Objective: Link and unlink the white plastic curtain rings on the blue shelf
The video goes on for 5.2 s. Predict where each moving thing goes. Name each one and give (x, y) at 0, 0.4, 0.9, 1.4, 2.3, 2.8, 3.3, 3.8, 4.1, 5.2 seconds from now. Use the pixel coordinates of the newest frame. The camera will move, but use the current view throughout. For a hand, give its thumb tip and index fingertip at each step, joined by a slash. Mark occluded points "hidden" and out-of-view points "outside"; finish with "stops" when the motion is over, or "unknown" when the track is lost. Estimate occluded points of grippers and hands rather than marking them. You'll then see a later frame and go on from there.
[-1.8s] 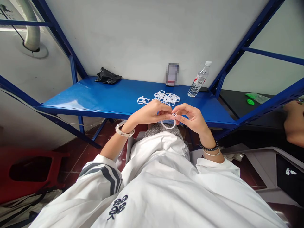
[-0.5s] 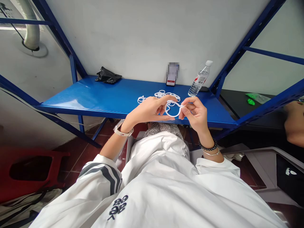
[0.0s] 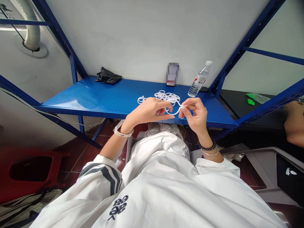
white plastic curtain ring: (173, 108) (172, 107) (172, 106) (173, 108) (175, 108) (174, 107) (173, 107) (174, 109) (175, 109) (153, 99)
left hand: (176, 117)/(169, 113) (176, 116)/(161, 118) (174, 117)/(175, 105) (175, 120)/(177, 111) (176, 122)/(170, 119) (175, 122)/(167, 119) (176, 121)/(167, 119) (177, 122)/(168, 121) (177, 123)/(169, 121) (154, 103)/(152, 106)
right hand: (181, 107)/(182, 106) (179, 108)/(178, 104) (178, 110)/(178, 108) (180, 110)/(178, 111) (180, 110)/(181, 110) (180, 109)/(181, 108) (178, 110)/(180, 108) (180, 110)/(181, 110) (180, 110)/(181, 109) (170, 108)/(165, 105)

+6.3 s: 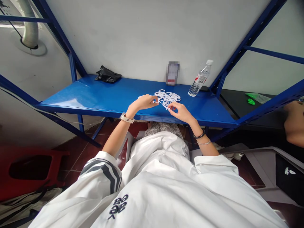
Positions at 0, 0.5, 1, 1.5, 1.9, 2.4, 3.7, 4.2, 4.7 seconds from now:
white plastic curtain ring: (167, 104) (164, 107) (165, 111) (165, 110) (166, 110) (166, 110) (169, 112) (173, 113) (171, 115)
left hand: (158, 104)/(157, 104) (169, 111)/(167, 107) (170, 116)/(166, 111) (172, 114)/(166, 111) (172, 114)/(166, 112) (172, 115)/(167, 112) (174, 118)/(170, 111) (175, 123)/(178, 109) (177, 129)/(175, 111)
right hand: (169, 110)/(168, 110) (172, 112)/(169, 113) (172, 113)/(168, 113) (172, 111)/(168, 112) (171, 111)/(167, 112) (171, 112)/(166, 114) (174, 111)/(172, 110) (180, 112)/(180, 110) (178, 114)/(177, 112)

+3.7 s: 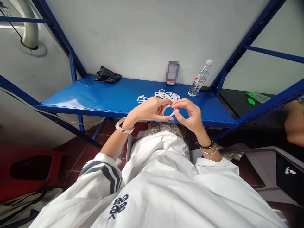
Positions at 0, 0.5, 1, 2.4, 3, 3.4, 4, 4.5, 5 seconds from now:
white plastic curtain ring: (169, 112) (173, 113) (171, 115) (174, 116) (172, 116) (171, 115) (170, 115) (173, 118) (173, 120)
left hand: (174, 118)/(170, 111) (175, 123)/(177, 109) (177, 129)/(175, 110) (181, 128)/(177, 116) (179, 126)/(172, 117) (176, 123)/(170, 116) (177, 122)/(167, 119) (177, 129)/(160, 126) (178, 131)/(160, 128)
right hand: (174, 111)/(172, 110) (179, 112)/(180, 110) (178, 114)/(176, 112) (169, 115)/(174, 117) (169, 114)/(172, 117) (168, 113)/(171, 115) (173, 113)/(171, 114) (180, 116)/(179, 119) (179, 117)/(179, 123)

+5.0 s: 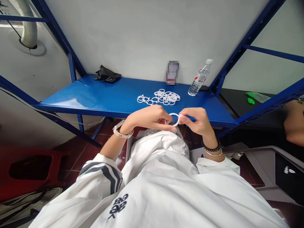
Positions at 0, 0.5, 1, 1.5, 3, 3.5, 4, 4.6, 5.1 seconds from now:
white plastic curtain ring: (172, 120) (172, 120) (171, 119) (169, 118) (142, 97) stops
left hand: (178, 131)/(160, 127) (177, 131)/(161, 127) (176, 129)/(162, 125) (175, 128)/(161, 123) (148, 103)/(147, 102) (152, 103)/(151, 101) unknown
right hand: (179, 117)/(179, 123) (179, 117)/(179, 123) (177, 115)/(178, 122) (176, 115)/(177, 120) (173, 108)/(171, 105) (172, 108)/(169, 106) (172, 108)/(169, 106) (171, 106)/(169, 104) (170, 106)/(168, 104)

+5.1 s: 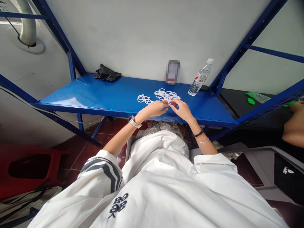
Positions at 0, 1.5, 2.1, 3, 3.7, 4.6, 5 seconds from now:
white plastic curtain ring: (169, 101) (171, 110) (173, 114) (175, 117) (173, 114) stops
left hand: (167, 108)/(170, 107) (179, 100)/(168, 112) (182, 114)/(167, 122) (178, 125)/(167, 127) (178, 121)/(173, 114) (179, 121)/(171, 120) (181, 121)/(170, 122)
right hand: (170, 105)/(168, 103) (180, 112)/(178, 106) (181, 117)/(178, 113) (181, 113)/(178, 122) (180, 116)/(178, 121) (179, 119)/(176, 123) (178, 119)/(175, 124)

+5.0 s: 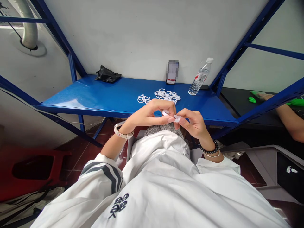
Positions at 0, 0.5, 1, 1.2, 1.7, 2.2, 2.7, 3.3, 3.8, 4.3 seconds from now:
white plastic curtain ring: (171, 116) (171, 117) (172, 117) (172, 117) (173, 120) (173, 117) (175, 118) (174, 119) stops
left hand: (180, 121)/(169, 121) (181, 121)/(169, 122) (181, 122)/(170, 122) (181, 123)/(170, 122) (180, 127)/(168, 125) (183, 118)/(171, 125) (181, 125)/(169, 123) (183, 125)/(164, 126) (181, 124)/(166, 127) (183, 127)/(164, 129)
right hand: (178, 119)/(175, 124) (178, 119)/(176, 124) (180, 116)/(179, 124) (180, 117)/(180, 124) (182, 120)/(179, 125) (180, 118)/(179, 125) (183, 119)/(180, 124) stops

